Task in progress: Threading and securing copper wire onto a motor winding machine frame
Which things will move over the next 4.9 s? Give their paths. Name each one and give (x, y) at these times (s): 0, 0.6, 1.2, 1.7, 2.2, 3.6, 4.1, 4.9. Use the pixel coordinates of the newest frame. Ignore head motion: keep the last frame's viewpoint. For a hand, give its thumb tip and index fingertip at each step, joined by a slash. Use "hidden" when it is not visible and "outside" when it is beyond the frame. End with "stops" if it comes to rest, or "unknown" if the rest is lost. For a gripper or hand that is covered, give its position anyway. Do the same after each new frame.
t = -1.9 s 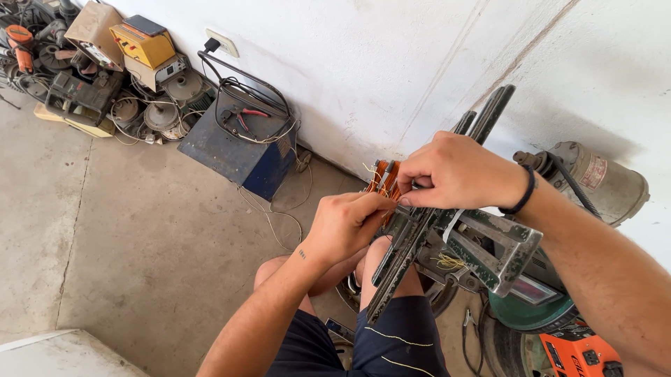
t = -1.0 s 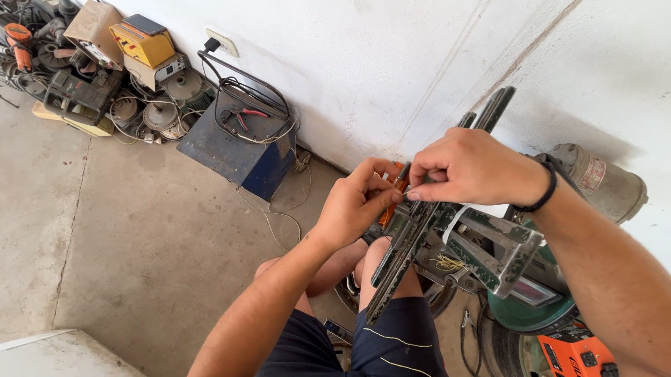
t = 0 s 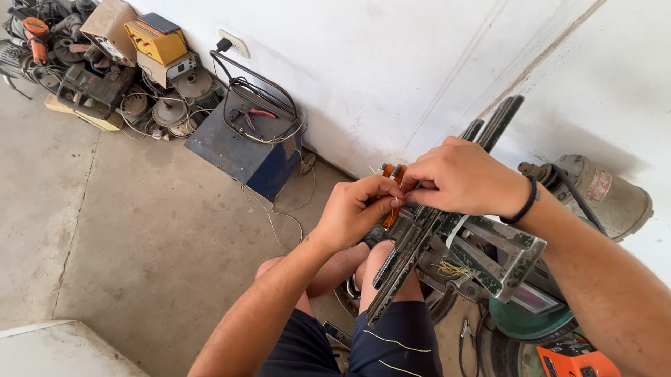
metal winding frame with copper coils: (424, 214) (424, 214) (424, 214) (424, 214) (430, 207) (428, 209) (431, 209) (438, 220)
short pale yellow string: (399, 198) (396, 194) (401, 191) (407, 183) (403, 191) hidden hidden hidden
short pale yellow string: (396, 342) (396, 342) (396, 342) (396, 342) (396, 342) (362, 347) (359, 354) hidden
left hand: (398, 199)/(399, 195) (393, 197)/(394, 191) (392, 200)/(397, 200) (396, 210)/(397, 214) (362, 226)/(366, 216) (346, 361)/(348, 358) (370, 360)/(375, 334) (317, 242)/(321, 242)
right hand: (406, 195)/(414, 197) (408, 197)/(416, 199) (406, 191)/(412, 195) (422, 178)/(432, 184) (459, 152)/(452, 138) (393, 346)/(397, 343) (390, 356)/(399, 361) (380, 367)/(382, 322)

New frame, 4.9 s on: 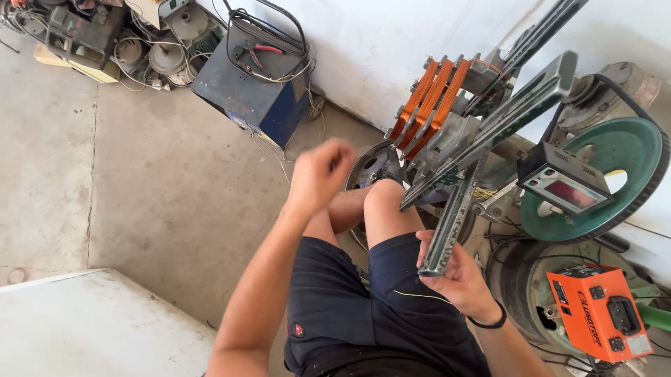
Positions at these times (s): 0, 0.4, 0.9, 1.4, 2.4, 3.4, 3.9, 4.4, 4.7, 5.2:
short pale yellow string: hidden hidden hidden hidden (387, 139) (385, 138) (384, 137) (374, 137) (389, 135) (400, 144)
left hand: (352, 160)/(355, 160) (388, 126)/(383, 134) (389, 127)/(398, 137) (402, 104)/(383, 111) (366, 152)/(370, 148) (383, 150)/(390, 148) (376, 138)/(379, 130) (375, 146)/(380, 142) (380, 140)/(384, 136) (383, 138)/(385, 138)
right hand: (420, 272)/(419, 233) (446, 270)/(442, 237) (401, 180)/(396, 176) (389, 131)/(402, 150) (410, 148)/(425, 161) (397, 132)/(386, 130) (395, 132)/(403, 140) (390, 129)/(394, 137) (402, 146)/(411, 157) (420, 149)/(426, 166)

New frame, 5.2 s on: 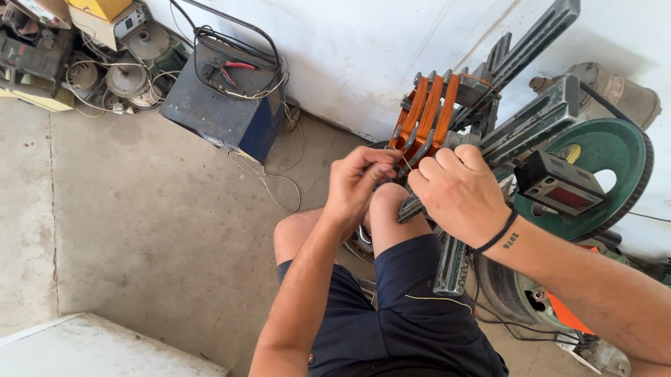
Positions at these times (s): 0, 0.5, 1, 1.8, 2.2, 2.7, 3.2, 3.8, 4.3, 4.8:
short pale yellow string: (405, 161) (405, 168) (380, 173) (384, 167) (391, 166) (392, 150) stops
short pale yellow string: (439, 298) (439, 298) (439, 298) (439, 298) (439, 298) (439, 298) (448, 303) (450, 297) (435, 289) (429, 278)
left hand: (389, 158)/(390, 158) (400, 164)/(403, 162) (386, 163)/(391, 166) (382, 162)/(385, 161) (387, 168)/(393, 169) (374, 139)/(372, 139) (425, 289)/(426, 286) (455, 299)/(450, 298) (444, 287)/(439, 292) (443, 285)/(446, 273)
right hand: (428, 166)/(435, 182) (411, 171)/(424, 176) (406, 147)/(409, 159) (396, 150)/(395, 149) (398, 157)/(406, 161) (410, 164)/(425, 183) (483, 299)/(482, 287) (467, 300)/(471, 300) (450, 281)/(446, 296) (444, 275)/(446, 285)

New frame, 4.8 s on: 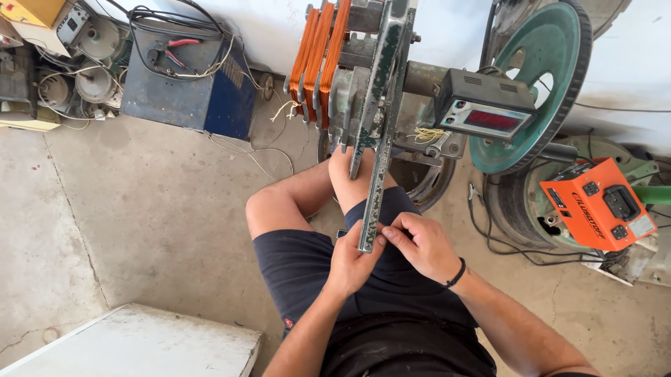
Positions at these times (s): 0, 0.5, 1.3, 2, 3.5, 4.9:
short pale yellow string: (380, 232) (377, 233) (377, 233) (352, 215) (355, 237) (387, 239)
left hand: (383, 239)/(386, 227) (368, 229)/(370, 242) (360, 224)/(368, 235) (366, 236)/(362, 230) (339, 230)/(341, 233) (331, 250)/(333, 252)
right hand: (385, 229)/(391, 238) (379, 230)/(380, 232) (376, 236)/(377, 230) (369, 231)/(376, 234) (365, 238)/(370, 238) (411, 236)/(410, 236)

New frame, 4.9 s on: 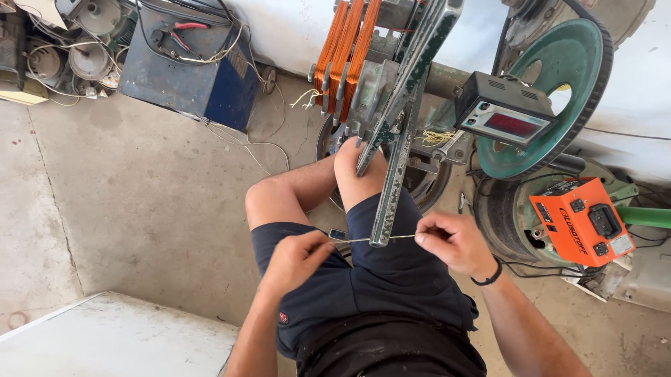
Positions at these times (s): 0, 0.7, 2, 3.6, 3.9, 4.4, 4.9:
short pale yellow string: (390, 238) (395, 238) (363, 225) (384, 227) stops
left hand: (334, 245)/(335, 248) (324, 237)/(331, 234) (345, 244)/(347, 221) (328, 126)/(321, 117) (316, 116)/(338, 97) (306, 115)/(311, 120) (311, 126)/(306, 125)
right hand: (416, 236)/(414, 236) (441, 243)/(435, 237) (353, 257)/(355, 255) (356, 260)/(359, 265) (354, 259)/(357, 263) (350, 256)/(353, 263) unknown

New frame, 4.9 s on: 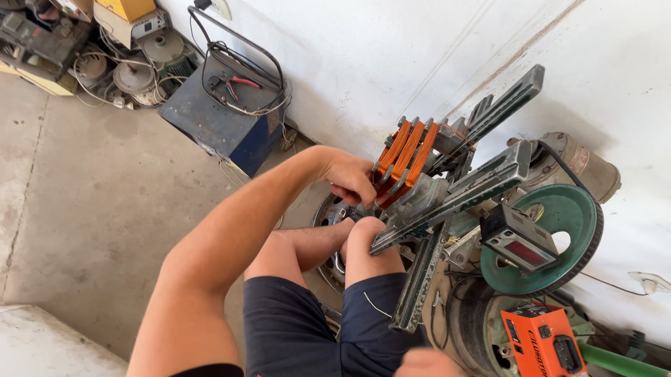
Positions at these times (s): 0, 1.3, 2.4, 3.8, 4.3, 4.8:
left hand: (366, 207)/(362, 205) (372, 186)/(357, 196) (348, 220)/(348, 217) (358, 212)/(368, 216) (362, 208)/(363, 204) (355, 218)/(366, 217)

